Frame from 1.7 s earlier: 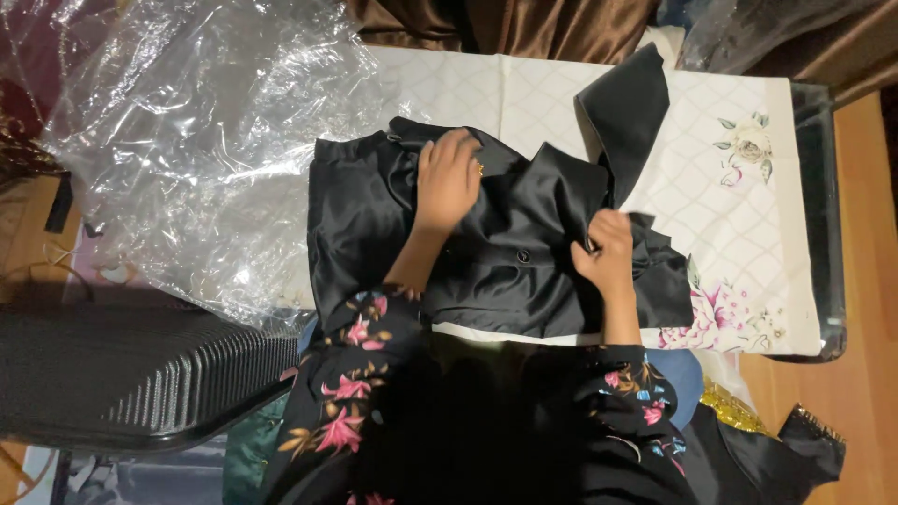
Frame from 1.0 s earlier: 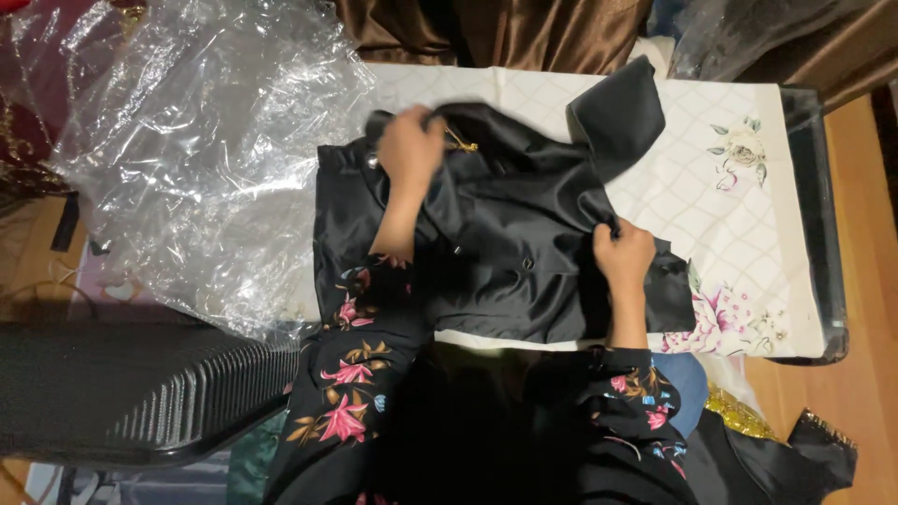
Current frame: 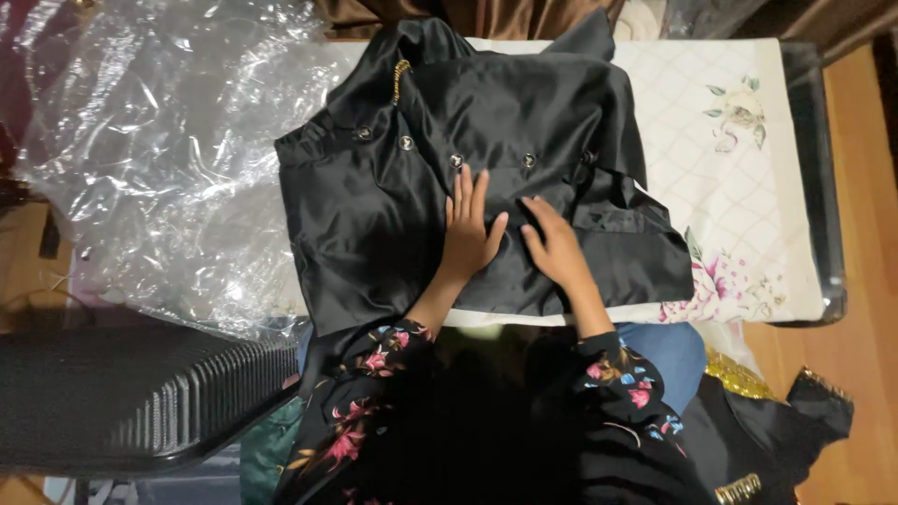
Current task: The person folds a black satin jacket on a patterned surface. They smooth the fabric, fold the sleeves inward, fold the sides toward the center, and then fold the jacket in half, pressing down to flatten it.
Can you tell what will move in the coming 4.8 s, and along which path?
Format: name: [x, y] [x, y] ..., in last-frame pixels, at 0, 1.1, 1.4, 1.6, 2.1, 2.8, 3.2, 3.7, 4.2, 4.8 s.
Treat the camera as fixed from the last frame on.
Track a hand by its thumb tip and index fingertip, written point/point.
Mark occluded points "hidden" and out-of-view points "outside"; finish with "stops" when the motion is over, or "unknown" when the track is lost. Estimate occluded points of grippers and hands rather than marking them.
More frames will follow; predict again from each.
black satin jacket: [474, 182] [474, 173] [469, 172] [468, 175] [467, 181] [432, 187] [438, 188] [437, 193] [442, 185] [443, 186]
left hand: [503, 213]/[484, 172] [396, 202]/[365, 183] [502, 228]/[507, 196] [497, 231]/[492, 194] [526, 222]/[520, 205] [573, 209]/[556, 211] [631, 174]/[612, 174] [612, 184]/[625, 158] [610, 221]/[619, 194] [581, 217]/[590, 185]
right hand: [527, 228]/[523, 200] [575, 183]/[583, 156] [506, 223]/[507, 194] [549, 220]/[547, 191] [606, 231]/[628, 195] [655, 173]/[656, 184] [653, 185]/[656, 185] [614, 203]/[632, 176] [618, 187]/[622, 158] [586, 197]/[596, 167]

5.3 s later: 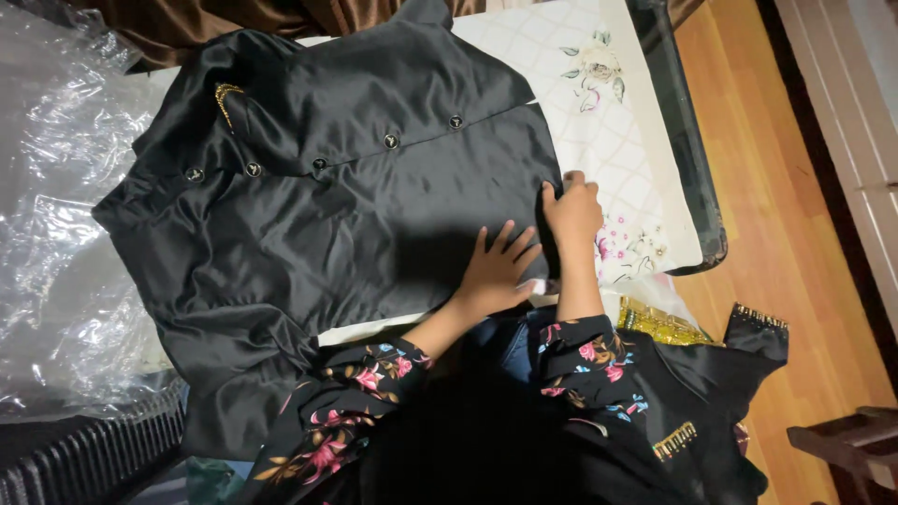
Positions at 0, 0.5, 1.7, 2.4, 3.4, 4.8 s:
black satin jacket: [334, 187] [332, 185] [376, 186] [385, 196] [389, 177] [389, 177]
left hand: [533, 286]/[539, 246] [535, 288]/[539, 239] [516, 193]/[520, 165] [518, 209]/[522, 166] [416, 217]/[392, 188] [374, 247]/[355, 220]
right hand: [546, 186]/[568, 178] [546, 180]/[551, 189] [505, 172]/[499, 147] [522, 169]/[521, 141] [544, 182]/[554, 154] [382, 239]/[375, 211]

